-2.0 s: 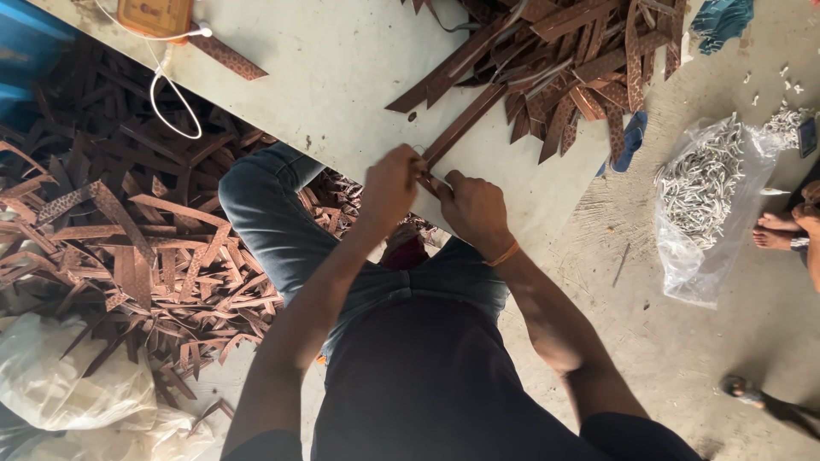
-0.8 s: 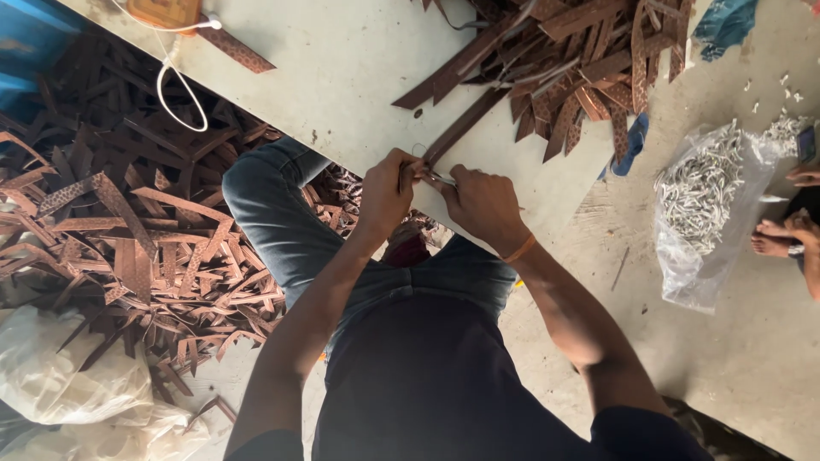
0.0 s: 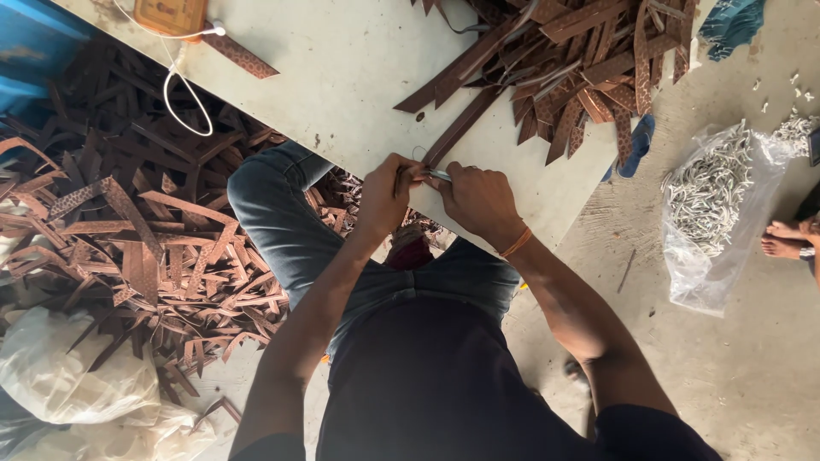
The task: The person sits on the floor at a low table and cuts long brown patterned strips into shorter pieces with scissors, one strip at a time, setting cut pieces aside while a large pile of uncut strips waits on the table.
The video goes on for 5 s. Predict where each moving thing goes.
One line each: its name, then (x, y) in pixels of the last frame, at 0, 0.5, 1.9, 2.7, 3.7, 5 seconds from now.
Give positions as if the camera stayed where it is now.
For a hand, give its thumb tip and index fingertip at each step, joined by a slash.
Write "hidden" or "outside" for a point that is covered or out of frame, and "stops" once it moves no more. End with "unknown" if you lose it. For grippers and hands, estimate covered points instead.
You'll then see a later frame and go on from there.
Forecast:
small metal scissors: (437, 174) (438, 180) hidden (590, 173) (485, 187) (461, 192)
brown V-shaped patterned strip: (460, 127) (455, 127) (259, 235) (112, 249) stops
left hand: (413, 165)/(418, 167) (409, 166)/(410, 164) (374, 205)/(359, 194) (392, 235)/(388, 223) (452, 194)/(437, 179) (441, 186)/(440, 183)
right hand: (434, 180)/(456, 184) (435, 186)/(452, 187) (296, 260)/(287, 235) (644, 186)/(614, 169) (477, 189)/(483, 169) (460, 199)/(476, 200)

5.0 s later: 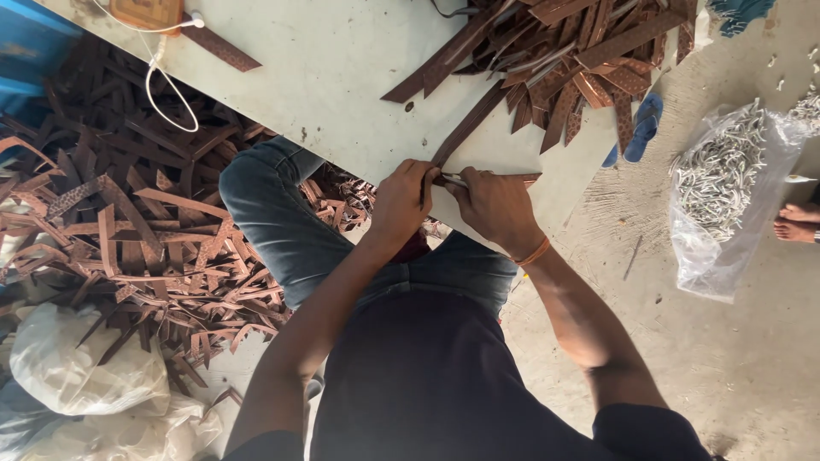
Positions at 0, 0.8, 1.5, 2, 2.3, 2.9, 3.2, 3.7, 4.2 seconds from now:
left hand: (434, 173)/(432, 170) (425, 174)/(428, 170) (432, 201)/(436, 178) (431, 177)/(431, 175) (435, 183)/(435, 176) (431, 182)/(433, 175) (431, 192)/(435, 177) (426, 175)/(428, 172) (421, 174)/(424, 168)

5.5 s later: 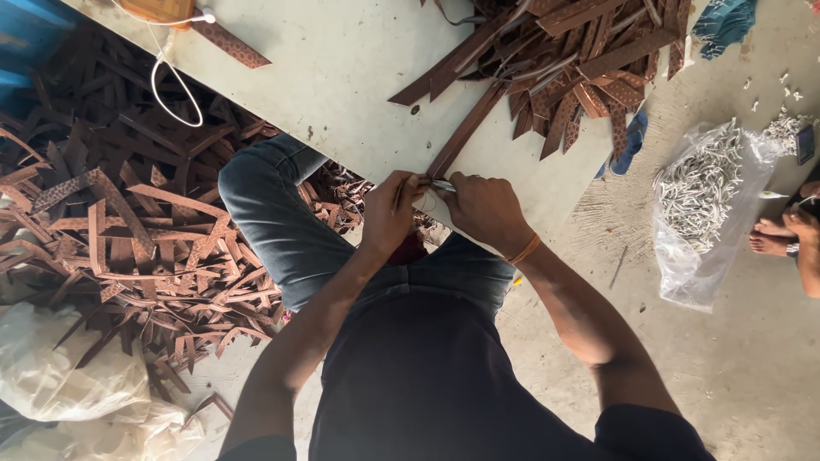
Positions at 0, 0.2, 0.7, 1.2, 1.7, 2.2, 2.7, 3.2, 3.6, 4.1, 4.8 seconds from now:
small metal scissors: (442, 186) (437, 184) (440, 183) (436, 184) (434, 185) (435, 185) (445, 194) hidden hidden hidden (494, 203)
brown V-shaped patterned strip: (627, 54) (627, 54) (627, 54) (627, 54) (627, 54) (627, 54) (627, 54) (627, 54) (632, 62) (628, 76) (456, 139)
left hand: (416, 177)/(421, 177) (416, 176)/(422, 178) (417, 178)/(420, 179) (410, 170)/(412, 174) (409, 170)/(407, 179) (383, 160)/(396, 173) (326, 195)/(339, 205) (383, 216)/(384, 213) (387, 217)/(383, 219) (389, 221)/(384, 225) (438, 255)/(434, 250)
right hand: (441, 191)/(458, 192) (437, 191)/(455, 191) (436, 189)/(454, 190) (435, 193)/(452, 193) (433, 193)/(449, 193) (433, 191)/(446, 189) (434, 203)/(448, 188) (541, 142)/(550, 112) (671, 55)/(676, 51) (671, 52)/(682, 48) (478, 197)/(482, 186)

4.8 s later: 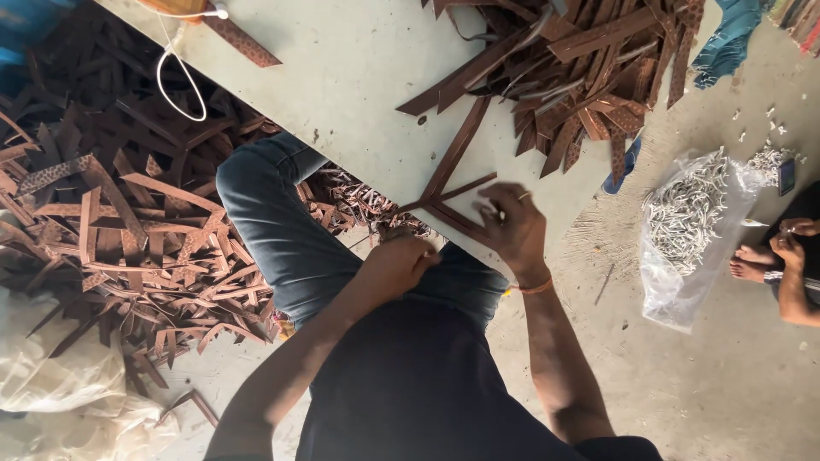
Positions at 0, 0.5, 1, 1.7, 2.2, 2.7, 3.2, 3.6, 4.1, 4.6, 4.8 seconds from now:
small metal scissors: (493, 211) (467, 213) (466, 215) (505, 205) (467, 206) (465, 204) (471, 200) (460, 205) (459, 200) (454, 199) (452, 198)
left hand: (434, 260)/(430, 255) (440, 206)/(438, 188) (434, 203)/(436, 192) (432, 198)/(432, 190) (439, 198)/(441, 191) (440, 196)/(437, 192) (435, 195)/(436, 191) (438, 198)/(441, 189) (435, 207)/(439, 190) (435, 208)/(441, 191) (434, 201)/(438, 189)
right hand: (478, 205)/(483, 194) (453, 218)/(459, 207) (454, 223)/(473, 206) (476, 201)/(485, 191) (451, 204)/(455, 196) (452, 203)/(453, 194) (461, 200)/(471, 185) (456, 214)/(473, 213) (461, 209)/(474, 208) (458, 204)/(472, 206) (455, 204)/(471, 207)

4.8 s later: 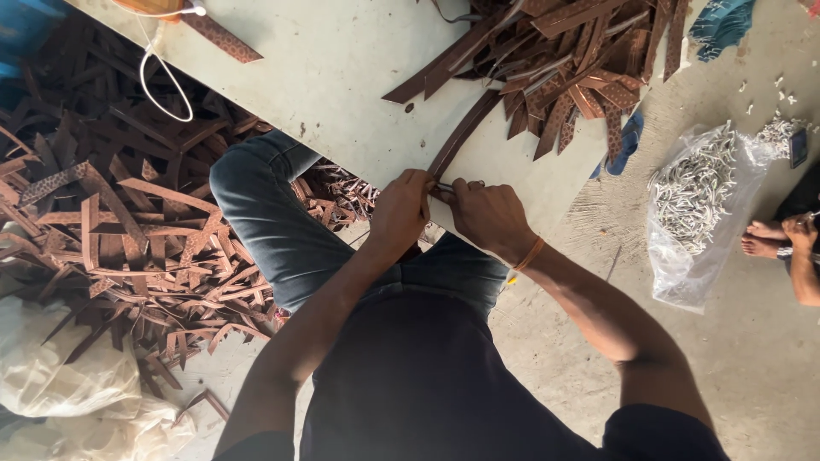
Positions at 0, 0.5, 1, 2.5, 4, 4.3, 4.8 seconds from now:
left hand: (427, 194)/(430, 182) (427, 182)/(427, 180) (433, 190)/(430, 182) (421, 182)/(425, 178) (411, 184)/(415, 181) stops

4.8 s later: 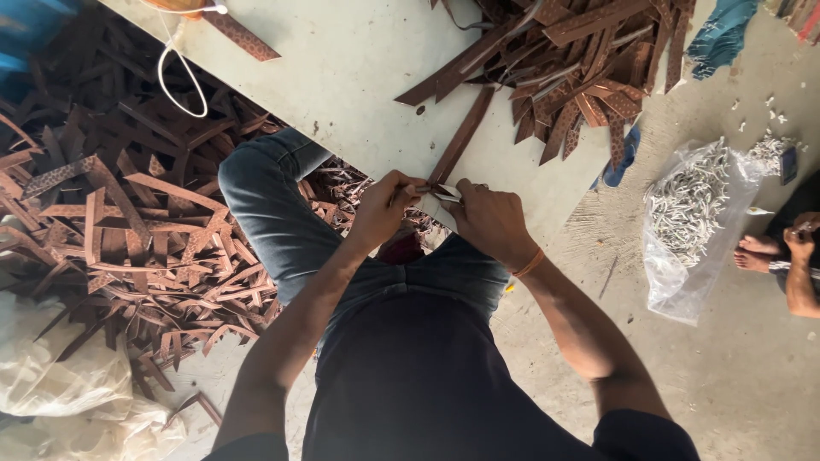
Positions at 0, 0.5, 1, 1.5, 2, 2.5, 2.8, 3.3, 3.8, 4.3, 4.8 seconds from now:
small metal scissors: (447, 195) (442, 189) (446, 189) (442, 190) (442, 189) (451, 189) (462, 204) hidden hidden hidden (537, 210)
brown V-shaped patterned strip: (464, 134) (466, 133) (466, 134) (467, 134) (466, 135) (466, 133) (484, 153) hidden hidden hidden hidden
brown V-shaped patterned strip: (594, 19) (594, 19) (594, 19) (594, 19) (594, 19) (594, 19) (594, 19) (594, 19) (594, 19) (575, 48) (481, 142)
left hand: (413, 185)/(418, 185) (416, 187)/(420, 183) (409, 185)/(415, 188) (411, 185)/(417, 187) (409, 185)/(416, 188) (407, 189)/(414, 190) (333, 173)/(342, 174) (369, 207)/(357, 198) (389, 233)/(384, 224) (400, 292)/(387, 278) (393, 269)/(396, 247)
right hand: (445, 203)/(464, 198) (441, 193)/(460, 194) (444, 194)/(461, 197) (441, 197)/(458, 194) (440, 193)/(459, 197) (439, 198)/(461, 184) (450, 213)/(465, 200) (387, 228)/(364, 196) (667, 37)/(695, 14) (646, 82)/(665, 60) (518, 201)/(522, 186)

